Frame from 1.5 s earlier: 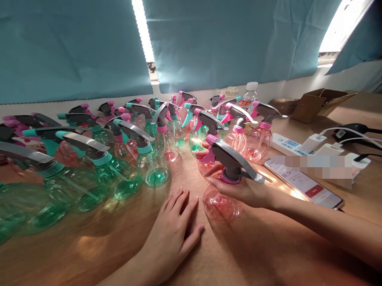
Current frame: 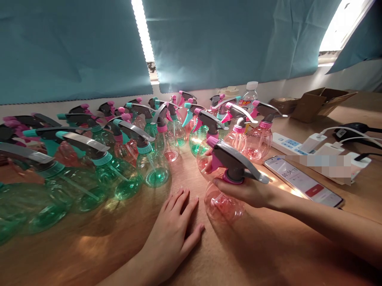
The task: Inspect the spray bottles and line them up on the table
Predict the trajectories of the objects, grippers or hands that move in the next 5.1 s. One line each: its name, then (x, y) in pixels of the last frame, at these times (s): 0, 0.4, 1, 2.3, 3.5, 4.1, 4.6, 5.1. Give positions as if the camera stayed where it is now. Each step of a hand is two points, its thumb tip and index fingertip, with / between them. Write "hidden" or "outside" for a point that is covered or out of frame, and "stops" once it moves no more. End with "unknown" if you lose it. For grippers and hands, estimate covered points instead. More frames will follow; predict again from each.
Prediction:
pink spray bottle with grey and pink trigger: (228, 188) (227, 186) (227, 188) (180, 155) (181, 151) stops
pink spray bottle with grey and pink trigger: (211, 138) (211, 138) (211, 138) (211, 138) (209, 145) (228, 169) (270, 224) (267, 208)
left hand: (201, 225)/(199, 200) (201, 225)/(199, 201) (201, 224)/(199, 200) (180, 246)/(184, 219) (177, 235)/(185, 218) (204, 221)/(199, 195) (261, 256)/(239, 189) (244, 244)/(234, 195)
right hand: (217, 181)/(211, 168) (214, 179)/(201, 151) (209, 191)/(211, 169) (178, 158)/(185, 144) (199, 143)/(207, 138) (215, 169)/(217, 157) (245, 227)/(239, 184) (242, 181)/(235, 170)

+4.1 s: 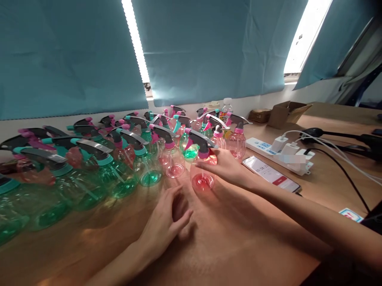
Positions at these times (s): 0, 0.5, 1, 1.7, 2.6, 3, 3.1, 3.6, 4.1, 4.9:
pink spray bottle with grey and pink trigger: (204, 163) (224, 194) (226, 186) (215, 176) (208, 173) (209, 174) stops
left hand: (189, 209)/(185, 188) (232, 230)/(215, 180) (221, 225)/(213, 187) (190, 215)/(191, 194) (188, 212)/(191, 194) stops
right hand: (196, 164)/(199, 156) (209, 196)/(209, 171) (210, 168)/(207, 162) (201, 159)/(204, 162) (195, 161)/(189, 148) (194, 161)/(189, 150) (194, 161)/(189, 150) (199, 163)/(194, 156) (198, 162)/(194, 157) (196, 160)/(194, 158)

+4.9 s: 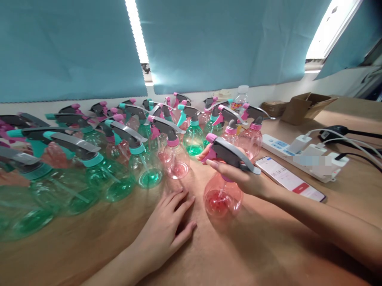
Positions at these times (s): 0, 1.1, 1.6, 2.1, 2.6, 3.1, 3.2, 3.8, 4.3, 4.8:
pink spray bottle with grey and pink trigger: (226, 183) (224, 182) (224, 182) (224, 183) (220, 178) (220, 178) stops
right hand: (208, 165)/(205, 161) (214, 178)/(208, 172) (215, 177)/(207, 172) (213, 177)/(207, 169) (212, 173)/(202, 159) (211, 173)/(201, 161) (211, 173)/(202, 162) (211, 173)/(195, 157) (210, 173)/(191, 149) (212, 172)/(206, 166)

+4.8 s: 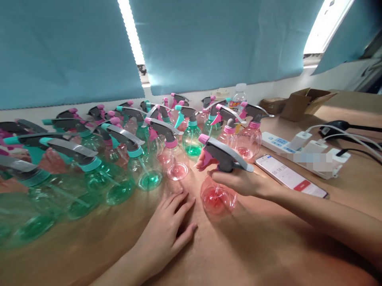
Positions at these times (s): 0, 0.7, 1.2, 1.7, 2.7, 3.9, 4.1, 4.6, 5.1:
pink spray bottle with grey and pink trigger: (222, 180) (222, 180) (221, 179) (222, 179) (224, 181) (213, 167) (204, 155) (202, 146) (202, 143)
left hand: (194, 223)/(197, 200) (194, 223)/(197, 200) (194, 224)/(197, 201) (195, 224)/(197, 201) (194, 223)/(197, 200) (194, 222)/(195, 202) (193, 222)/(196, 202) (194, 222)/(196, 202) (220, 199)/(223, 186)
right hand: (211, 173)/(205, 168) (210, 174)/(190, 148) (210, 174)/(192, 143) (210, 174)/(191, 146) (213, 175)/(207, 169) (206, 178)/(213, 159) (198, 164)/(206, 149) (196, 154)/(205, 134) (238, 141)/(242, 135)

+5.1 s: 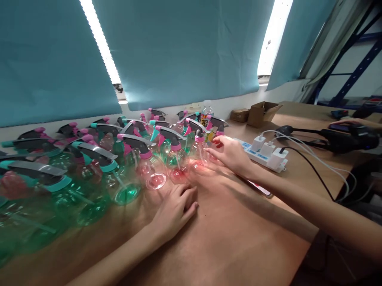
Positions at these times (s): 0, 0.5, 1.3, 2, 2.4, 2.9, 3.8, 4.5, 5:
pink spray bottle with grey and pink trigger: (199, 147) (201, 147) (196, 207) (177, 204) (178, 202) (179, 201) (178, 198) stops
left hand: (195, 204)/(198, 192) (198, 193)/(200, 183) unknown
right hand: (206, 150)/(210, 144) (194, 149)/(200, 145) (181, 215)/(180, 183) (160, 191)/(160, 183) (164, 184)/(171, 187) (165, 183)/(169, 184) (165, 192)/(157, 171) (163, 192)/(154, 170) (163, 193)/(159, 195)

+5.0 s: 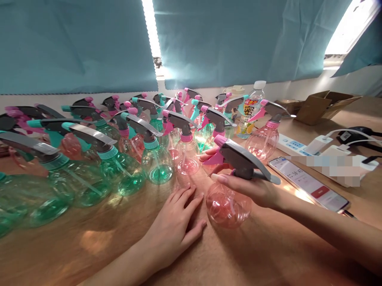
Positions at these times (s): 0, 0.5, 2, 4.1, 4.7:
right hand: (214, 180)/(209, 180) (214, 178)/(200, 151) unknown

